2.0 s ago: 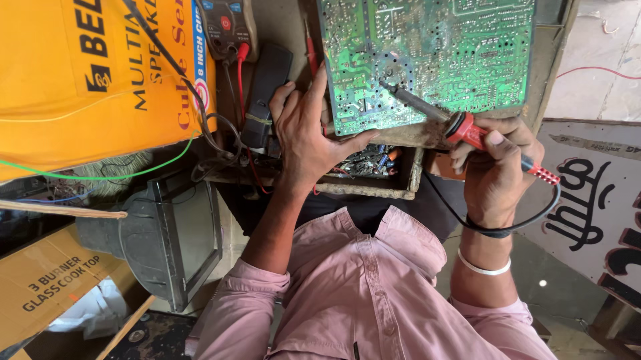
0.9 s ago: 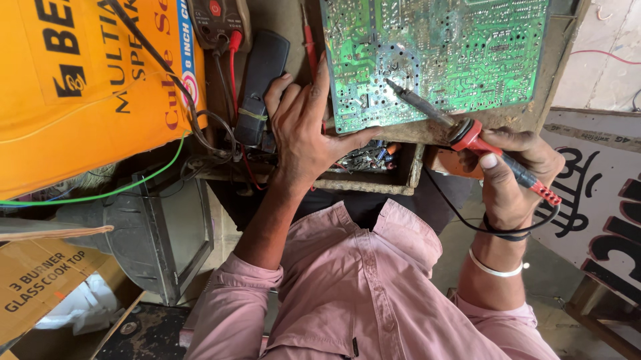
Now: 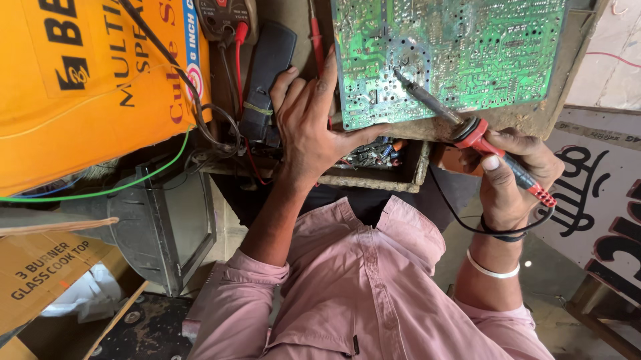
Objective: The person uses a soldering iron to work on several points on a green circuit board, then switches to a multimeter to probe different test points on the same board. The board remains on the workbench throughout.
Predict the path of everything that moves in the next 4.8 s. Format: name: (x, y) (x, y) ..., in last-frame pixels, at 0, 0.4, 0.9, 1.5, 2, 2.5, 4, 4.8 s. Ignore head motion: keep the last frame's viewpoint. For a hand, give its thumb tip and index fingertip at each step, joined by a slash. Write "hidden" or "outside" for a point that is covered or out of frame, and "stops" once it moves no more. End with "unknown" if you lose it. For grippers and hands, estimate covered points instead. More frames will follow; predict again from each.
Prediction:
red and black soldering iron: (472, 133) (477, 136) (472, 140) (461, 145) (462, 138) (465, 135) (470, 132) (473, 129)
right hand: (489, 164)/(490, 145) (493, 165)/(494, 149) (479, 167)/(487, 150) (465, 169)/(479, 153) (477, 166)/(478, 144) (478, 160)/(481, 144) (492, 153)/(488, 137) (498, 153)/(492, 134)

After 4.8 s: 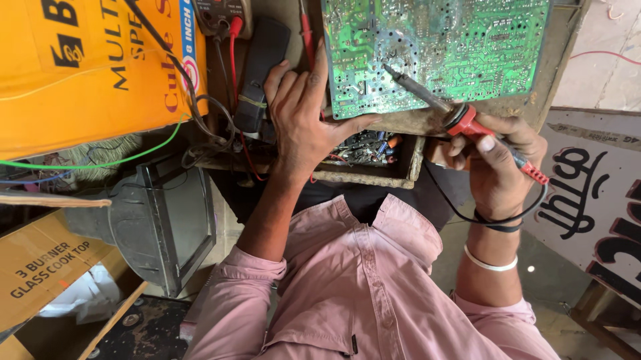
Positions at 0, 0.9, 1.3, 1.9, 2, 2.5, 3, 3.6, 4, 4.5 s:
red and black soldering iron: (463, 120) (467, 122) (464, 122) (473, 118) (472, 119) (477, 109) (466, 121) (454, 131) (432, 146) (459, 119)
right hand: (488, 143)/(482, 125) (495, 144)/(484, 130) (491, 141)/(480, 128) (503, 132)/(490, 124) (498, 131)/(491, 124) (505, 117)/(496, 110) (481, 147)/(493, 126) (461, 156)/(476, 137) (428, 168)/(446, 149) (482, 135)/(478, 118)

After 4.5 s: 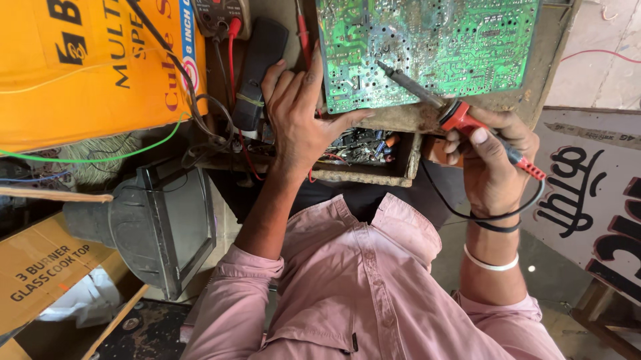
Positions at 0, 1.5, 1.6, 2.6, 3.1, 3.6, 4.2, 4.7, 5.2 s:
red and black soldering iron: (456, 116) (437, 130) (439, 127) (441, 132) (445, 128) (431, 134) (434, 137) stops
right hand: (479, 132)/(475, 116) (437, 166)/(437, 144) (438, 164)/(437, 139) (439, 157)/(455, 137) (443, 156)/(461, 133) (431, 158)/(445, 140) (433, 160)/(448, 142) stops

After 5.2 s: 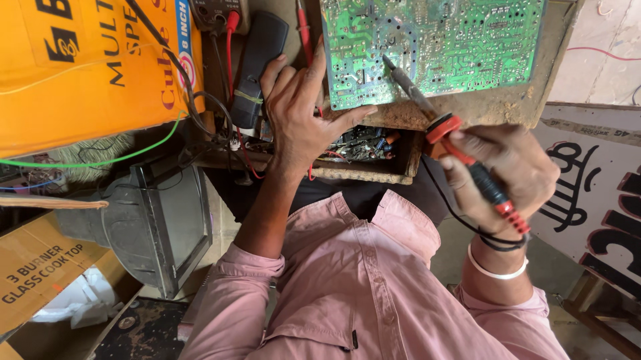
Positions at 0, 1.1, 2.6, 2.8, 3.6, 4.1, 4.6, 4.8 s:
red and black soldering iron: (444, 129) (467, 102) (450, 123) (457, 115) (447, 128) stops
left hand: (375, 110)/(322, 46) (372, 108)/(318, 39) (373, 108)/(322, 46) (372, 106)/(321, 44) (371, 109)/(320, 47) (372, 103)/(320, 43) (336, 87)/(323, 80) (336, 83)/(325, 93)
right hand: (443, 155)/(459, 135) (473, 133)/(488, 109) (446, 150)/(466, 130) (455, 146)/(473, 120) (441, 154)/(461, 133) (432, 152)/(454, 135) (440, 151)/(460, 135) (441, 151)/(460, 132)

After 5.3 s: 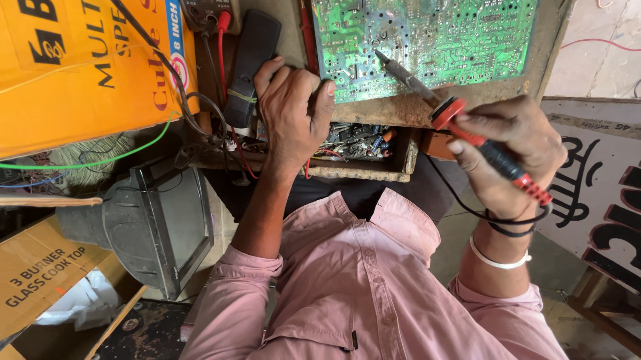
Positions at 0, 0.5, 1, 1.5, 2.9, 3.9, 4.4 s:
red and black soldering iron: (448, 114) (445, 113) (435, 123) (427, 127) (423, 128) (433, 123) (444, 119)
right hand: (445, 140)/(464, 120) (442, 142)/(461, 121) (429, 150)/(450, 134) (420, 151)/(436, 134) (420, 155)/(432, 136) (424, 151)/(445, 134) (436, 148)/(457, 126)

